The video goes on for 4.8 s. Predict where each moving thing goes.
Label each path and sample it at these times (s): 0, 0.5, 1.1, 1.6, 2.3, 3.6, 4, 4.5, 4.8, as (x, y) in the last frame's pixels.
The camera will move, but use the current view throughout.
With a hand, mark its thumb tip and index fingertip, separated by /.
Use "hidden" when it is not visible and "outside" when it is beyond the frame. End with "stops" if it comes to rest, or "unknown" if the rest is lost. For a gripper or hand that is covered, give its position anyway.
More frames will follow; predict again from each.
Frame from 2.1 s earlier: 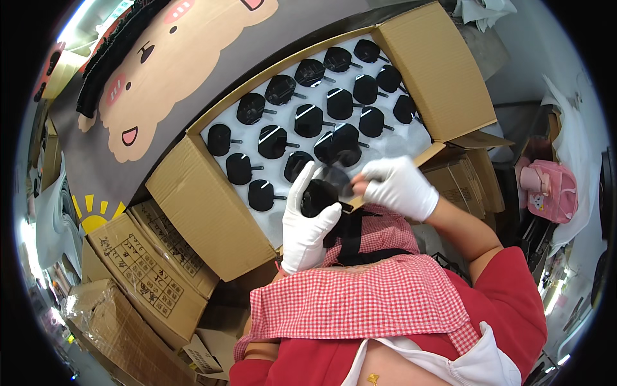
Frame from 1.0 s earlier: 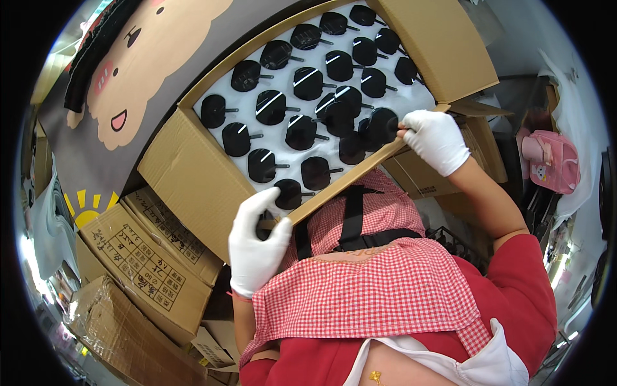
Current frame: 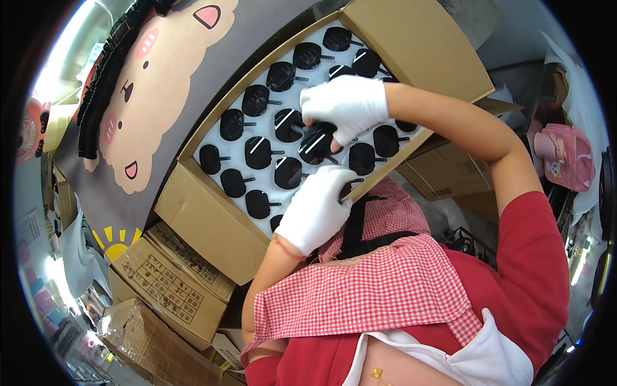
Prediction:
stack of dark lenses: (283, 219) (298, 194) hidden hidden (323, 191) (268, 191) (264, 204) (258, 197) (265, 195)
white foam sheet: hidden hidden hidden hidden (341, 61) (290, 143) stops
left hand: (347, 197)/(354, 175) (300, 187)/(309, 155) (332, 176)/(335, 142) (361, 135)/(373, 107) (342, 208)/(322, 142) (251, 178)/(242, 160) (214, 192)/(252, 154) (237, 192)/(232, 164) (255, 183)/(237, 168)
right hand: (339, 143)/(315, 121) (346, 150)/(312, 138) outside outside (386, 159)/(370, 144) (282, 188)/(284, 173) (262, 207)/(241, 181) (265, 212)/(259, 175) (281, 193)/(277, 176)

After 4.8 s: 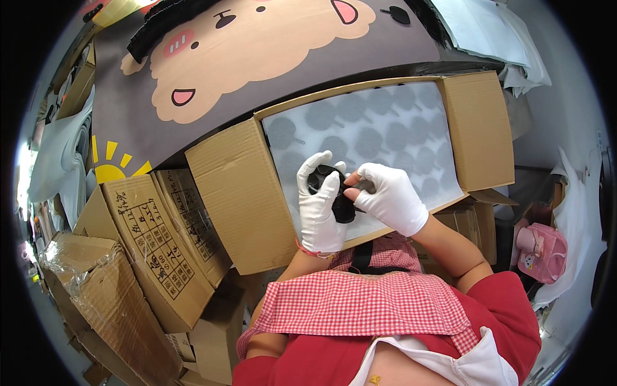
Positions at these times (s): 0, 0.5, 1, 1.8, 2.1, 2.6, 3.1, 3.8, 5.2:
stack of dark lenses: (334, 193) (325, 202) (338, 185) (332, 203) (324, 227) (339, 209) (368, 199) (387, 173) hidden
left hand: (334, 177)/(318, 156) (327, 183)/(300, 159) (325, 157)/(327, 143) (335, 198)/(320, 170) (313, 201)/(320, 195) (330, 188)/(328, 171) (363, 182)/(364, 166) (282, 194)/(270, 181) (376, 183)/(372, 151)
right hand: (349, 198)/(349, 181) (312, 139)/(315, 134) (416, 109)/(419, 104) (348, 203)/(348, 192) (344, 157)/(348, 150) (431, 139)/(435, 135) (378, 214)/(382, 207) (401, 182)/(404, 177) (399, 188)/(390, 168)

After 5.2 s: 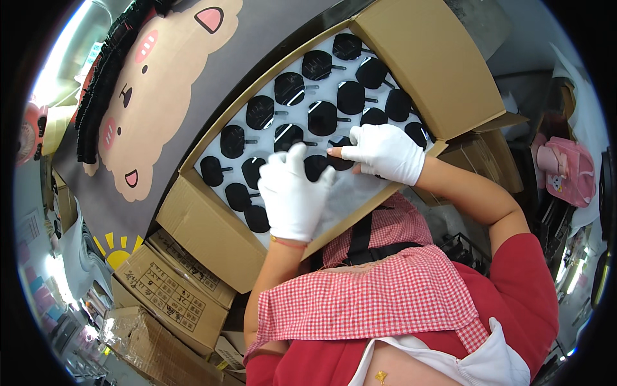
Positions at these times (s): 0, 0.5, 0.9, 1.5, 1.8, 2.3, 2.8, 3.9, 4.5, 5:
long stack of dark lenses: (92, 125) (92, 125) (92, 125) (96, 122) (94, 129) (115, 140) (183, 59) (182, 70) stops
stack of dark lenses: hidden hidden (80, 118) (80, 118) (80, 118) (80, 118) (80, 118) (97, 110) (99, 101) (94, 111)
left hand: (324, 173)/(301, 146) (302, 162)/(295, 133) (123, 137)/(97, 153) (87, 136)/(85, 135) (89, 140)/(87, 133) (108, 151)/(105, 143) (176, 74)/(160, 61) (102, 120)/(82, 113) (105, 104)/(89, 105) (98, 108)/(74, 117)
right hand: (356, 166)/(334, 151) (326, 105)/(306, 87) (123, 85)/(118, 78) (97, 97)/(94, 96) (87, 134)/(86, 118) (110, 137)/(110, 132) (198, 45)/(196, 30) (93, 83)/(92, 87) (94, 81)/(88, 88) (98, 92)/(90, 96)

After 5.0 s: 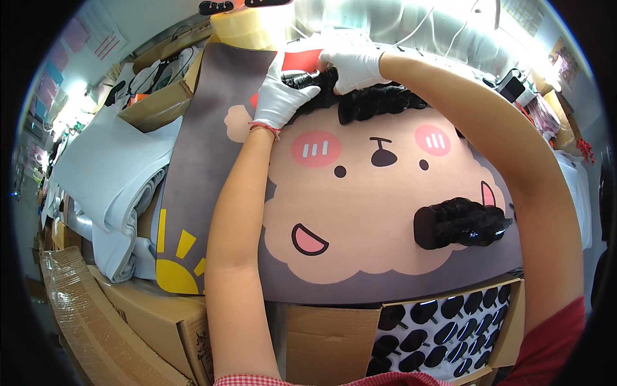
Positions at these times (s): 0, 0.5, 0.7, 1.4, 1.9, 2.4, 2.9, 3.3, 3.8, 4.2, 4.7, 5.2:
stack of dark lenses: (310, 85) (290, 115) (302, 175) (379, 222) (381, 239) (369, 247) (357, 251) outside outside outside outside outside
left hand: (315, 89)/(283, 51) (293, 99)/(283, 95) (294, 153)/(286, 146) (370, 235)/(329, 165) (392, 233)/(311, 163) (377, 240)/(315, 184) (314, 234)/(278, 208) outside/(364, 347) outside/(356, 385) outside outside/(431, 377) (455, 373)/(467, 362)
right hand: (342, 83)/(328, 69) (315, 121)/(287, 101) (323, 175)/(298, 151) (407, 234)/(392, 175) (402, 225)/(401, 203) (378, 240)/(362, 223) (335, 227)/(335, 216) (396, 372)/(399, 361) outside (436, 381)/(440, 378) outside (542, 237)/(544, 231)

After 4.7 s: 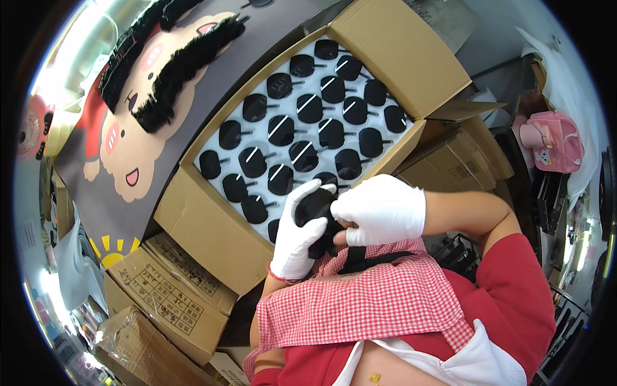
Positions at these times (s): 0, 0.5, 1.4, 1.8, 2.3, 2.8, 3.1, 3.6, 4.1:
white foam sheet: outside outside outside outside (343, 49) (299, 134) stops
stack of dark lenses: (320, 220) (333, 173) (307, 175) (304, 181) (256, 220) (281, 205) (282, 191) (277, 188) (275, 191)
left hand: (325, 220)/(312, 179) (288, 153)/(334, 132) (278, 163)/(292, 139) (269, 174)/(290, 147) (220, 218)/(241, 184) (251, 186)/(259, 168) (266, 178)/(255, 161) (275, 180)/(256, 160) (276, 180)/(257, 164)
right hand: (343, 241)/(356, 223) outside outside outside (370, 173)/(362, 159) (317, 152)/(285, 124) (291, 191)/(296, 170) (287, 181)/(293, 172) (287, 183)/(292, 174)

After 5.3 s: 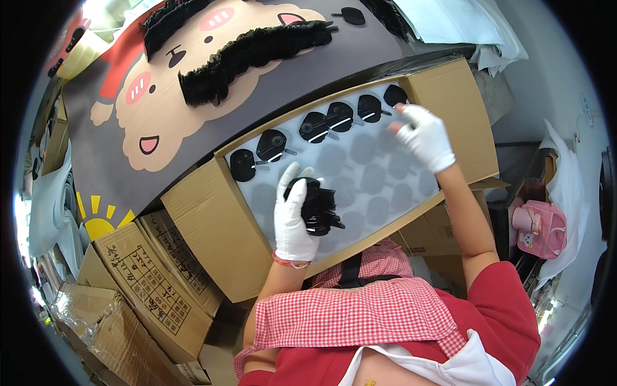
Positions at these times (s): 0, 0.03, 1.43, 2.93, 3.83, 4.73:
stack of dark lenses: (314, 206) (319, 205) (317, 232) (347, 241) (266, 293) (350, 225)
left hand: (299, 183)/(296, 167) (305, 182)/(302, 165) (297, 211)/(296, 196) (346, 221)/(333, 201) (235, 281)/(253, 259) (362, 230)/(363, 219)
right hand: (391, 125)/(398, 109) (382, 142)/(387, 126) (412, 149)/(419, 132) (417, 185)/(419, 180) (383, 225)/(388, 222) (390, 192)/(386, 185)

